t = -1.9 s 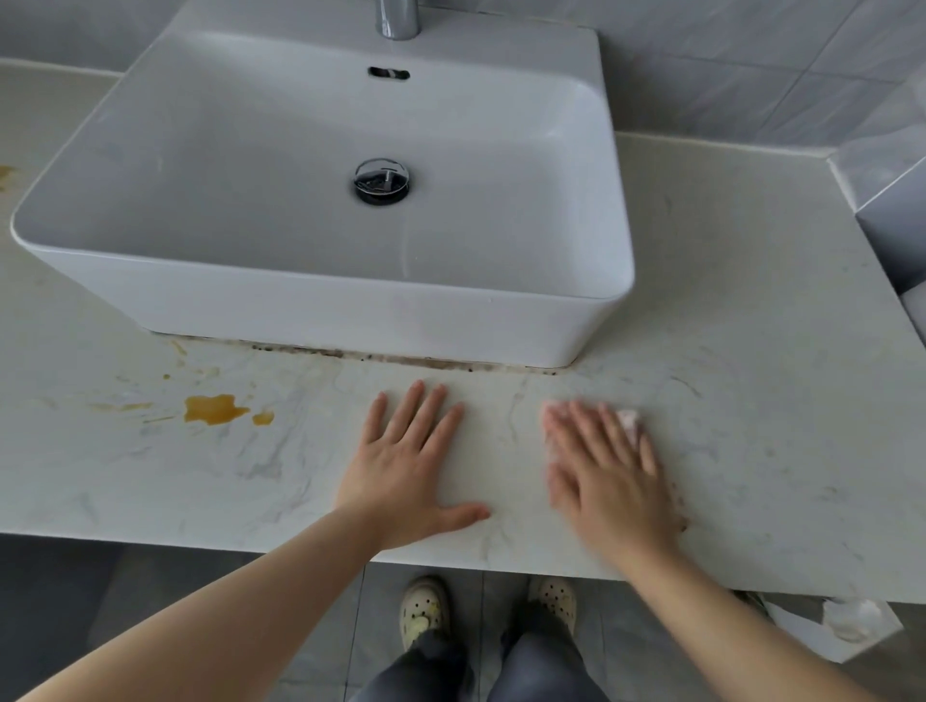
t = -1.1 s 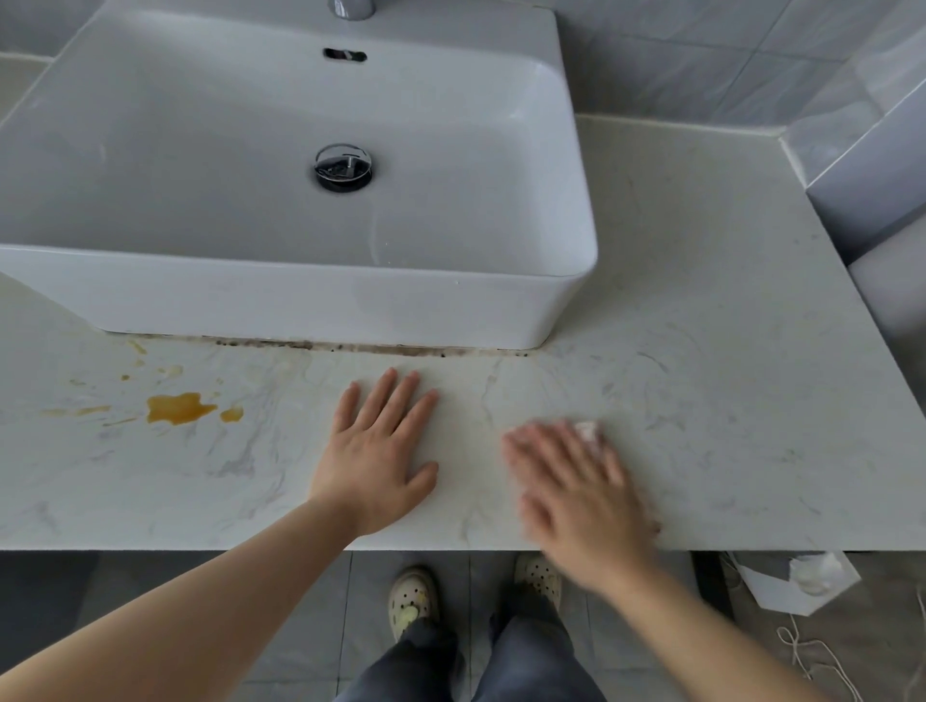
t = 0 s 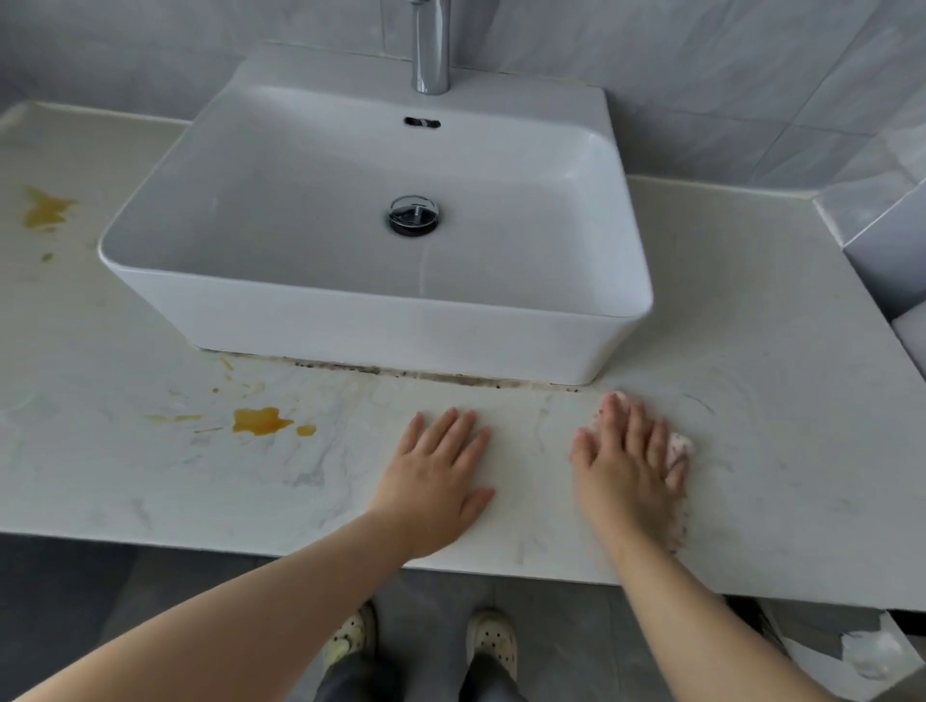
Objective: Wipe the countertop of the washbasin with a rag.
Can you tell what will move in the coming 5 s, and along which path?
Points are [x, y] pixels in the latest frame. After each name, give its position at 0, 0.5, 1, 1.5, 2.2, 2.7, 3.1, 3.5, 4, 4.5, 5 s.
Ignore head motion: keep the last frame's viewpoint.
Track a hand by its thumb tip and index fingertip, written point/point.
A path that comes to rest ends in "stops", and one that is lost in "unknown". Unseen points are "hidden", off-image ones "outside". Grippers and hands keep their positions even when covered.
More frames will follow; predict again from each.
pink patterned rag: [637, 466] [484, 470] [385, 469] [378, 477] [439, 446] [355, 439] [419, 439] [421, 461] [454, 458] [420, 455] [377, 457]
left hand: [490, 481]/[479, 426] [242, 454]/[213, 376] [210, 450]/[190, 380] [209, 451]/[188, 379] [215, 451]/[189, 377] [215, 451]/[189, 377] [216, 450]/[188, 378] [216, 451]/[190, 379] [217, 449]/[191, 381] [218, 449]/[189, 383] [196, 451]/[191, 378]
right hand: [587, 428]/[612, 388] [417, 437]/[454, 390] [330, 456]/[366, 398] [343, 463]/[364, 409] [402, 403]/[444, 369] [290, 415]/[335, 375] [366, 402]/[401, 363] [366, 437]/[404, 387] [401, 436]/[428, 386] [374, 446]/[399, 394] [320, 443]/[355, 395]

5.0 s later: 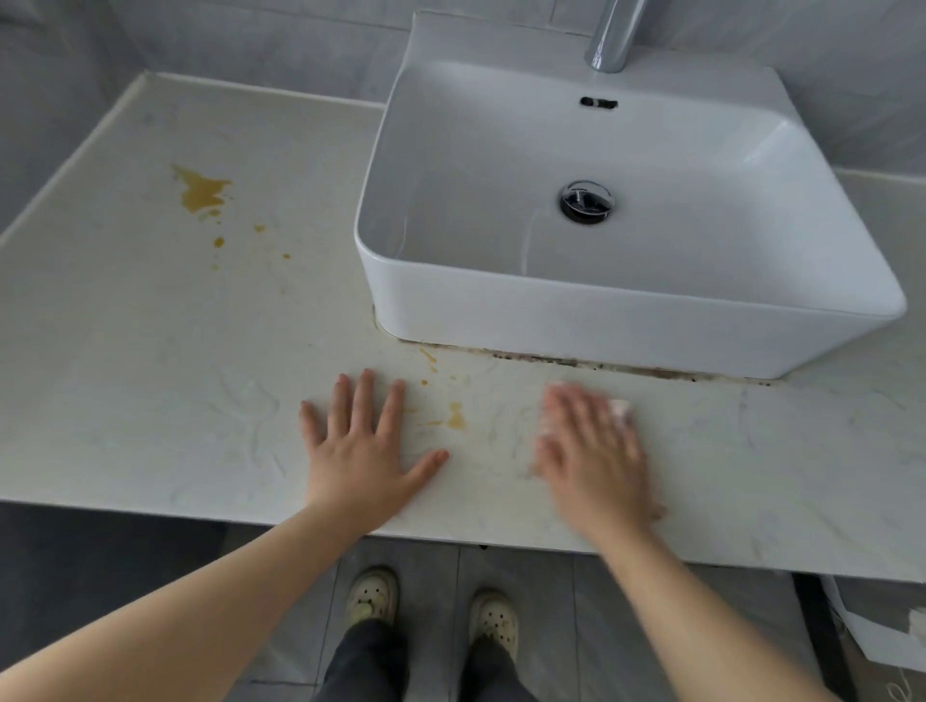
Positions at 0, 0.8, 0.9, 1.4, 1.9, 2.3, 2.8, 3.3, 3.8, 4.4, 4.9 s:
pink patterned rag: [599, 452] [426, 437] [485, 443] [478, 433] [512, 443] [467, 443] [463, 406] [420, 452] [401, 450] [419, 439] [409, 422]
left hand: [441, 447]/[397, 370] [328, 437]/[327, 370] [322, 436]/[324, 364] [310, 423]/[320, 385] [309, 419]/[314, 381] [311, 420]/[313, 383] [311, 418]/[314, 379] [312, 418]/[314, 378] [295, 418]/[318, 367] [190, 448]/[212, 375] [188, 431]/[207, 384]
right hand: [541, 437]/[554, 388] [367, 442]/[390, 392] [440, 420]/[466, 372] [420, 418]/[442, 370] [461, 416]/[486, 369] [428, 438]/[445, 390] [403, 405]/[420, 347] [371, 453]/[391, 393] [342, 453]/[366, 407] [368, 413]/[405, 368] [361, 388]/[398, 349]

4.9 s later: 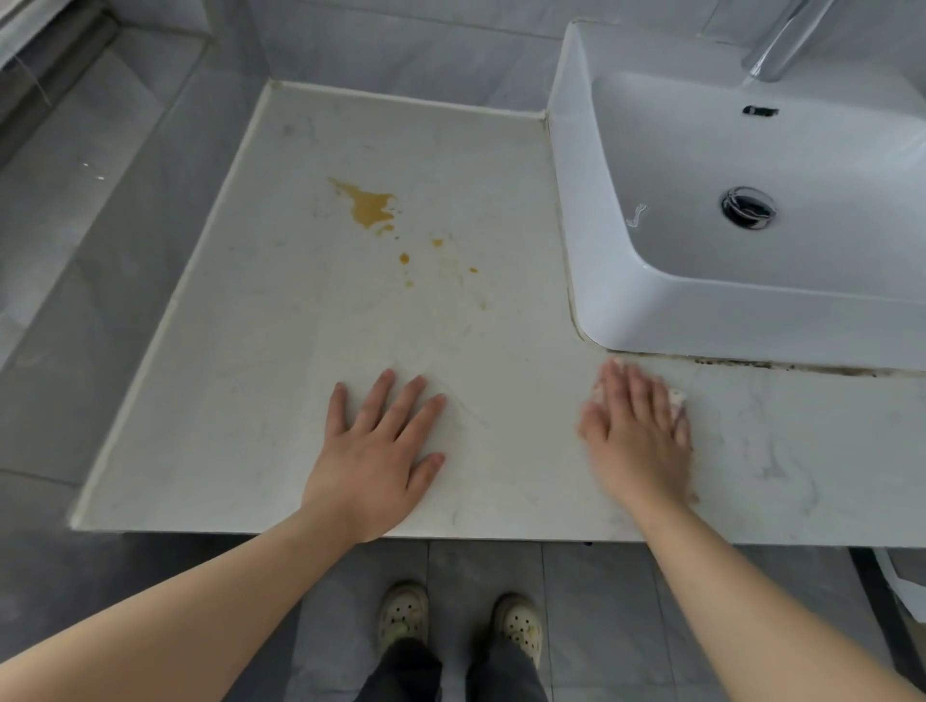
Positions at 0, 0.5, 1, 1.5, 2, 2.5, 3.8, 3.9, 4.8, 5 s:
pink patterned rag: [641, 430] [606, 414] [533, 389] [481, 428] [434, 439] [387, 421] [384, 443] [453, 399] [476, 412] [406, 355]
left hand: [434, 449]/[426, 401] [396, 446]/[387, 395] [360, 437]/[345, 383] [346, 431]/[341, 386] [329, 424]/[329, 389] [244, 450]/[216, 416] [267, 426]/[248, 386] [288, 413]/[262, 362] [231, 355]/[233, 332] [213, 406]/[211, 363]
right hand: [586, 399]/[607, 358] [564, 374]/[594, 335] [458, 370]/[483, 326] [419, 414]/[446, 368] [377, 449]/[391, 396] [330, 465]/[321, 407] [349, 470]/[331, 417] [403, 428]/[387, 377] [414, 431]/[410, 374] [328, 379]/[337, 331]

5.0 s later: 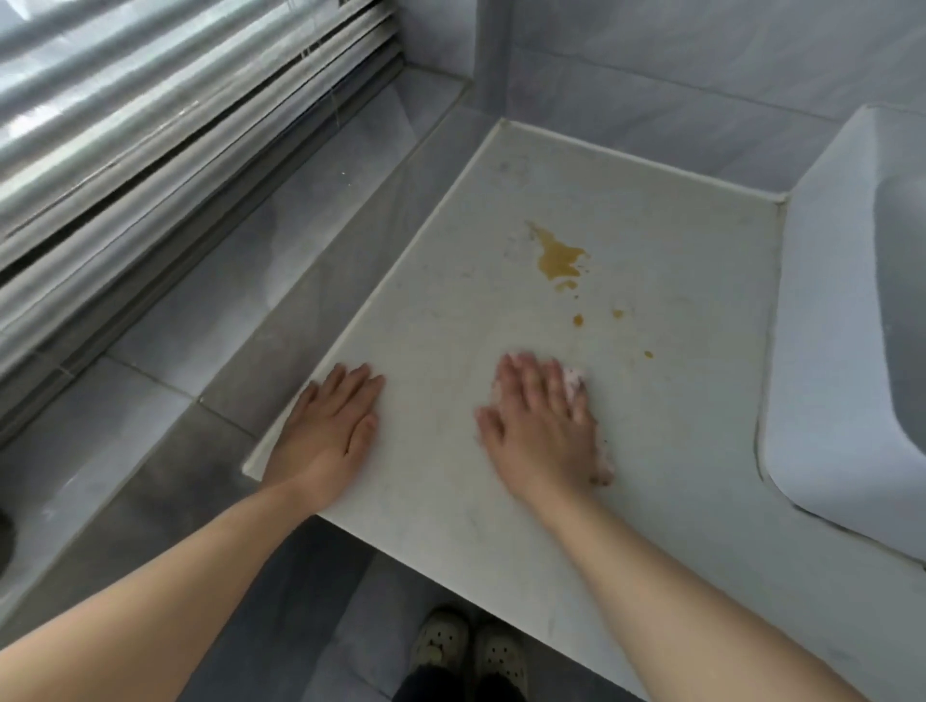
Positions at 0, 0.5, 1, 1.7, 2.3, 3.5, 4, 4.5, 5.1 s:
pink patterned rag: [550, 423] [566, 502] [645, 480] [629, 344] [565, 403] [622, 364] [561, 380] [418, 319] [478, 302]
left hand: [372, 414]/[379, 367] [455, 474]/[459, 421] [470, 362]/[434, 314] [475, 358]/[435, 311] [462, 359]/[435, 311] [443, 352]/[432, 316] [420, 370]/[416, 351] [354, 408]/[346, 371] [356, 408]/[358, 374]
right hand: [471, 421]/[491, 373] [504, 516]/[512, 453] [587, 465]/[603, 412] [571, 315]/[603, 281] [508, 419]/[507, 372] [561, 349]/[578, 303] [494, 403]/[498, 358] [363, 318]/[384, 271] [420, 296]/[438, 252]

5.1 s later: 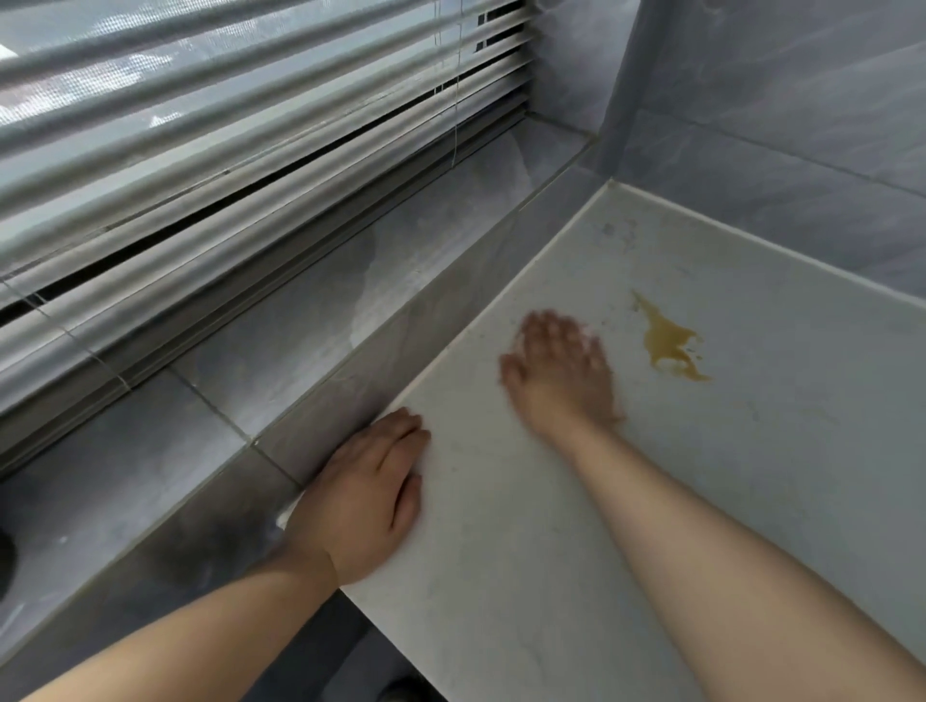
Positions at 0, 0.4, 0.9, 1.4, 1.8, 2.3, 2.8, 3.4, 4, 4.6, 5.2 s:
pink patterned rag: [566, 371] [637, 431] [684, 483] [665, 387] [620, 314] [686, 349] [613, 392] [741, 434] [575, 335] [688, 329] [653, 291]
left hand: [414, 472]/[421, 430] [443, 474]/[448, 442] [547, 392]/[522, 336] [562, 388]/[526, 327] [543, 378]/[524, 326] [525, 364]/[514, 322] [521, 367]/[512, 325] [535, 371]/[529, 332] [492, 375]/[481, 352] [541, 370]/[512, 331] [581, 319]/[562, 272]
right hand: [503, 354]/[529, 308] [570, 405]/[594, 358] [611, 471]/[634, 425] [603, 363]/[627, 315] [562, 291]/[583, 261] [617, 332]/[622, 300] [566, 377]/[558, 343] [682, 407]/[678, 365] [531, 309]/[533, 279] [652, 294]/[661, 277] [623, 258]/[632, 235]

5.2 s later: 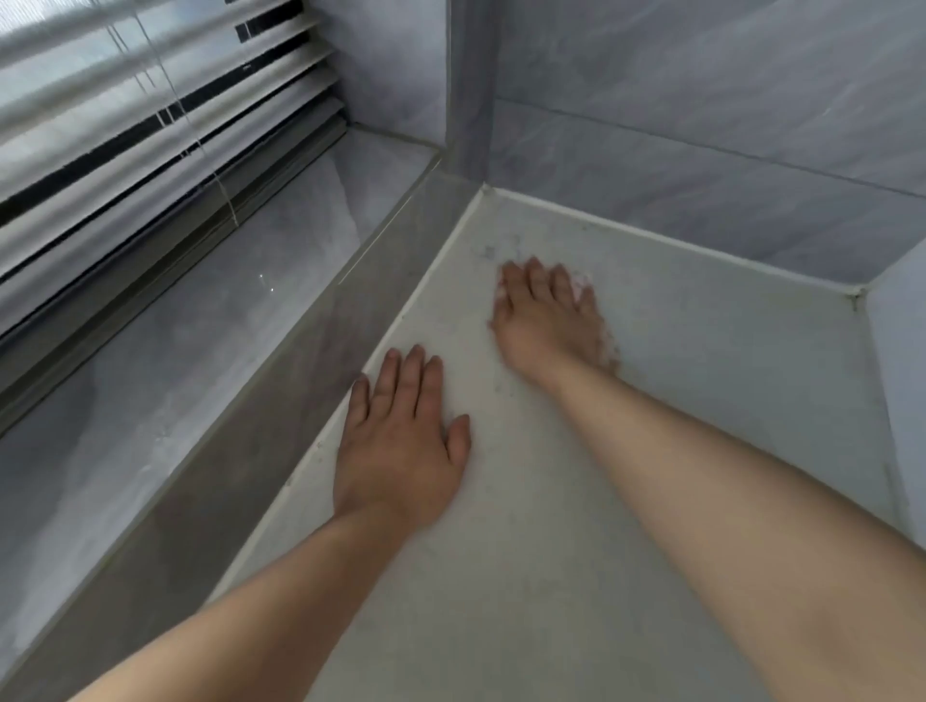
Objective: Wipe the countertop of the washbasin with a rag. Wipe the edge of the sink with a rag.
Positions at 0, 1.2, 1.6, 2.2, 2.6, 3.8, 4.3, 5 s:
pink patterned rag: [554, 321] [807, 346] [480, 296] [712, 454] [713, 564] outside outside outside
left hand: [460, 411]/[433, 332] [465, 417]/[435, 338] [466, 422]/[425, 344] [454, 409]/[430, 346] [509, 584]/[514, 471] outside outside outside
right hand: [511, 290]/[518, 255] [760, 312]/[793, 299] [431, 279]/[442, 247] [663, 409]/[683, 368] [646, 519]/[658, 454] outside unknown

